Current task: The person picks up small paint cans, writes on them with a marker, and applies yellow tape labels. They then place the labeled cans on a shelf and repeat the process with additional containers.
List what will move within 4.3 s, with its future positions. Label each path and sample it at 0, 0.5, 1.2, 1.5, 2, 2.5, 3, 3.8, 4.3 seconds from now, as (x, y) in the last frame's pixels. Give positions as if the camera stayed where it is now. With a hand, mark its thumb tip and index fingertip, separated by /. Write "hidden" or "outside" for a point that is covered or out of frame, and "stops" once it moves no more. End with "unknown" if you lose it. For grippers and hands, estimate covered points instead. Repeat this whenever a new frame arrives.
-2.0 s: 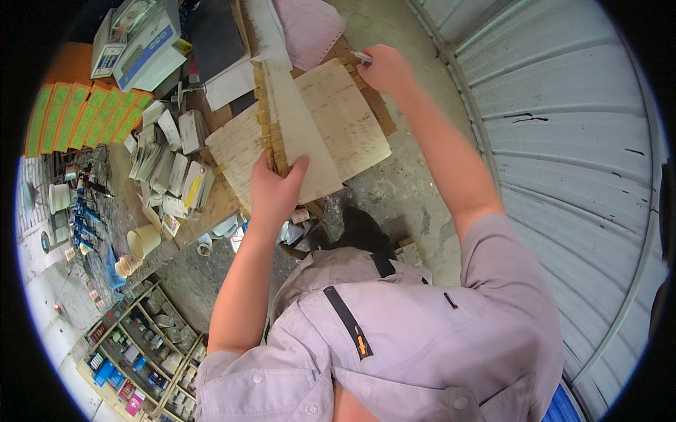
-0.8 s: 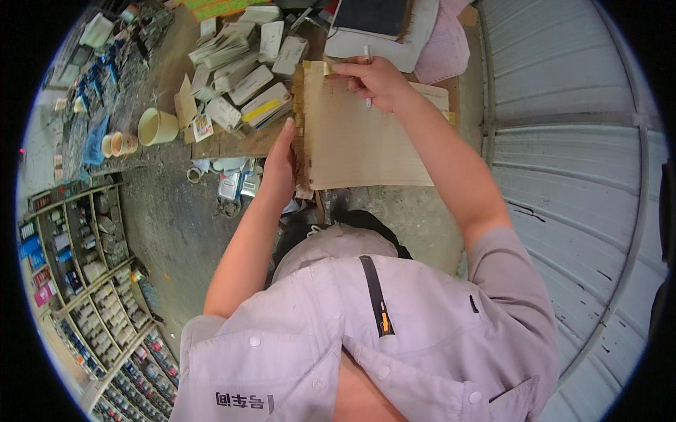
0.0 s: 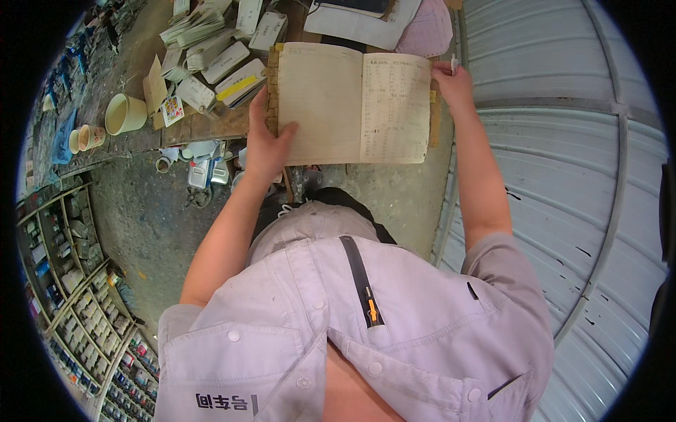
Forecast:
white patterned pen: (454, 65) hidden hidden hidden (472, 99) (437, 91) (413, 93) stops
stack of white sample cards: (241, 83) (242, 82) (349, 56) (382, 91) (390, 92) (387, 91) (374, 89) stops
yellow tape label strip: (238, 88) (236, 87) (350, 59) (380, 95) (386, 94) (386, 94) (372, 91) stops
left hand: (295, 124)/(268, 89) (302, 131)/(304, 114) (299, 101)/(299, 89) (351, 75)/(336, 56) (343, 51)/(358, 48) (371, 81)/(357, 68) (362, 84)/(357, 72) stops
right hand: (431, 68)/(432, 65) (259, 84)/(252, 56) (360, 62)/(348, 33) (388, 95)/(385, 74) (496, 86)/(471, 107) (456, 74)/(435, 78) (397, 70)/(393, 81) (388, 71)/(391, 81) (387, 72)/(391, 84)

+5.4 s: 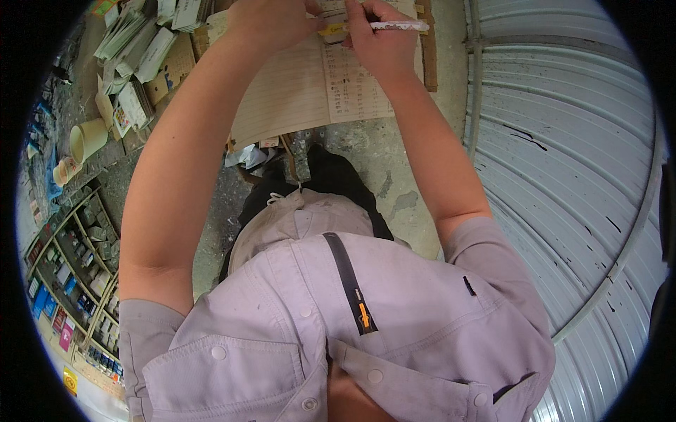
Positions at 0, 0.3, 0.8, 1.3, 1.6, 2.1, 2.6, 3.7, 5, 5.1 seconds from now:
white patterned pen: (389, 25) (390, 24) (395, 24) (395, 24) (394, 23) (398, 25) (399, 25) stops
right hand: outside/(365, 14) (353, 1)/(363, 15) outside/(365, 13) (357, 1)/(366, 13) (357, 1)/(365, 12) outside/(368, 10) outside/(373, 15) outside/(378, 11) stops

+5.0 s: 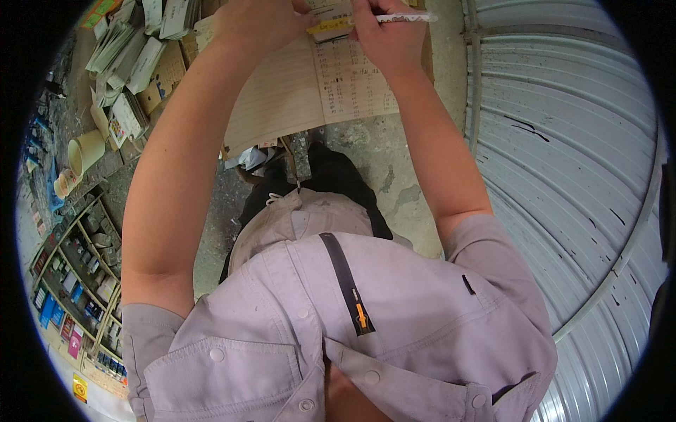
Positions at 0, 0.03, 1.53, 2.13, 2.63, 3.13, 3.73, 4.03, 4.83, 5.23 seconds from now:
worn handwritten notebook: (318, 70) (318, 70) (318, 70) (318, 70) (318, 70) (318, 70) (318, 70) (307, 55) (335, 54) (312, 59)
white patterned pen: (396, 18) (396, 18) (403, 19) (405, 19) (408, 20) (410, 20) (458, 26) (372, 25) (376, 36) (379, 42)
stack of white sample cards: (331, 23) (331, 23) (335, 22) (335, 22) (336, 22) (338, 21) (344, 25) (338, 24) (456, 52) (348, 42)
yellow tape label strip: (330, 25) (330, 25) (334, 26) (334, 25) (335, 25) (336, 24) (339, 27) (336, 28) (452, 54) (342, 48)
left hand: (314, 13)/(298, 10) (314, 13)/(298, 10) (314, 14)/(298, 11) (315, 13)/(300, 12) (311, 13)/(297, 11) (310, 12)/(299, 11) (299, 20)/outside (234, 40)/outside (313, 32)/outside (251, 50)/(257, 34)
right hand: outside/(369, 6) outside/(368, 6) outside/(375, 6) outside/(377, 7) outside/(383, 10) outside/(387, 10) (426, 1)/outside (353, 42)/(350, 3) (446, 73)/(472, 38) (367, 37)/(368, 7)

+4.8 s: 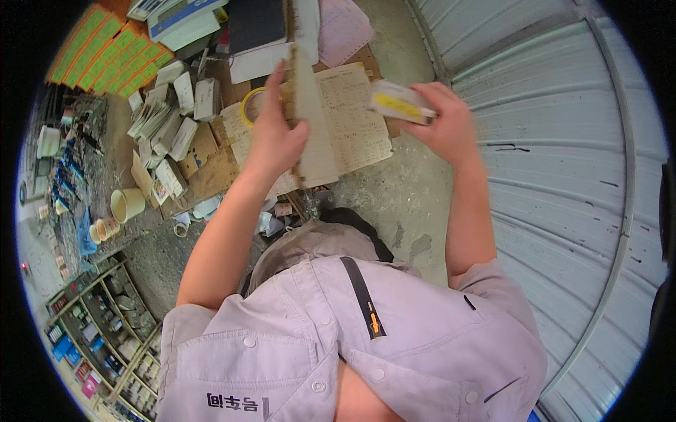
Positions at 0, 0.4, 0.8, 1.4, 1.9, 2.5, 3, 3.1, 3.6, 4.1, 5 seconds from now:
white patterned pen: (349, 107) (351, 112) (367, 109) (389, 99) (381, 97) (380, 99) (380, 98) (380, 98) (384, 97) (426, 89) (460, 93)
stack of white sample cards: (401, 103) (330, 116) (326, 117) (341, 114) (339, 114) (339, 114) (339, 114) (339, 114) (340, 114) (342, 110) (350, 108)
yellow tape label strip: (399, 107) (327, 121) (325, 122) (341, 116) (339, 116) (339, 115) (339, 116) (339, 115) (340, 115) (341, 115) (348, 110)
left hand: (305, 114)/(290, 63) (266, 130)/(268, 118) (297, 116)/(295, 106) (323, 109)/(304, 97) (322, 114)/(303, 99) (325, 112)/(303, 100) (325, 112)/(303, 100) (324, 112)/(303, 99) (323, 111)/(302, 99) (306, 112)/(292, 99) (293, 171)/(267, 146)
right hand: (400, 121)/(411, 89) (342, 110)/(338, 88) (345, 94)/(335, 103) (358, 89)/(358, 100) (348, 92)/(352, 98) (348, 92)/(354, 102) (350, 91)/(354, 96) (349, 91)/(353, 96) (352, 89)/(358, 101) (406, 76)/(392, 77) (367, 120)/(361, 97)

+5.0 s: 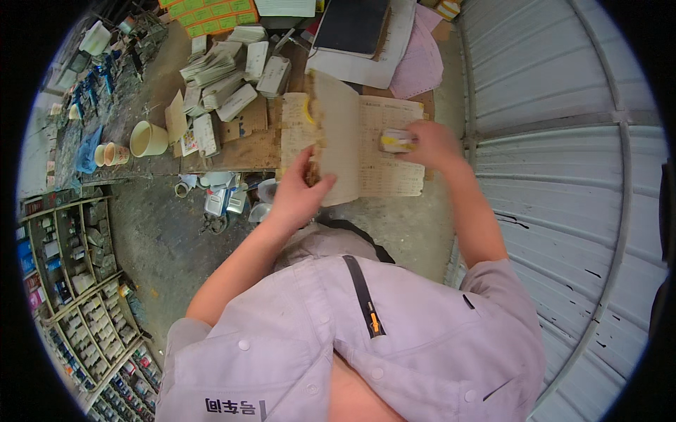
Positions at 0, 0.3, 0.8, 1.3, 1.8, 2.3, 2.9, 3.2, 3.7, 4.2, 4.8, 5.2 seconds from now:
white patterned pen: (502, 163) (512, 169) (343, 141) hidden hidden hidden hidden hidden hidden hidden hidden hidden
stack of white sample cards: (397, 140) (485, 161) (295, 178) (231, 207) (248, 203) (236, 96) hidden hidden hidden hidden hidden hidden
yellow tape label strip: (395, 141) (365, 149) (294, 171) (225, 203) (237, 198) (305, 191) (178, 257) (137, 296) (94, 288) (64, 216) (69, 131) (82, 108)
left hand: (336, 177)/(317, 145) (404, 194)/(397, 154) (270, 159)/(302, 159) (188, 198)/(237, 183) (221, 171)/(257, 177) (210, 84)/(246, 77) (185, 262)/(181, 252) (146, 291)/(144, 288) (96, 288)/(93, 288) (65, 217)/(64, 216) (70, 131)/(71, 131) (84, 108)/(84, 107)
right hand: (408, 157)/(410, 134) (471, 172)/(472, 158) (326, 166)/(330, 142) (255, 123)/(249, 114) (241, 178)/(234, 173) (317, 167)/(316, 164) (191, 261)/(178, 251) (145, 295)/(119, 285) (98, 285)/(100, 282) (67, 209)/(68, 210) (74, 129)/(77, 122) (87, 107)/(94, 91)

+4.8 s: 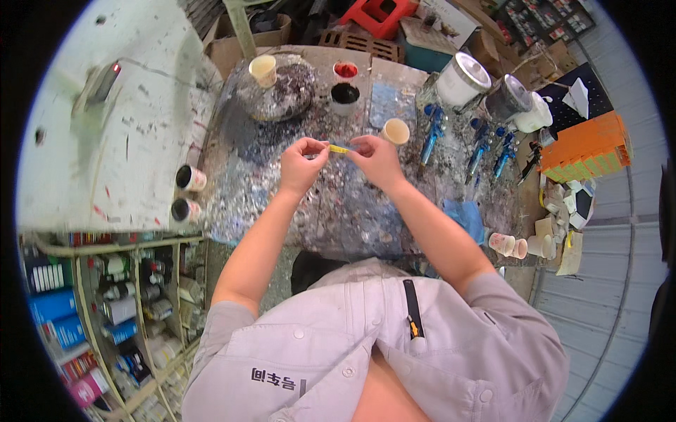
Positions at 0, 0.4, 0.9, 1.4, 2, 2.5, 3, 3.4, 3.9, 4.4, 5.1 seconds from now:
yellow tape label strip: (338, 150) (337, 118) (345, 110) (334, 117) (273, 207) (267, 210) (261, 213) (256, 215) hidden hidden hidden
small plastic can of black paint: (344, 98) (344, 98) (347, 98) (338, 104) (267, 193) (264, 194) (270, 191) (263, 204) stops
left hand: (328, 148)/(325, 147) (327, 118)/(326, 117) (332, 109)/(331, 108) (322, 113)/(322, 111) (258, 211)/(256, 209) (253, 209)/(251, 202) (257, 204)/(256, 190) (228, 240)/(224, 229) (336, 347)/(327, 340) (330, 346)/(322, 340) (316, 322)/(312, 319)
right hand: (349, 154)/(354, 143) (348, 124)/(370, 109) (349, 117)/(363, 101) (340, 123)/(355, 109) (280, 204)/(280, 180) (279, 203)/(279, 181) (291, 193)/(285, 180) (316, 183)/(315, 178) (330, 226)/(335, 228) (342, 186)/(347, 183) (289, 280)/(281, 282)

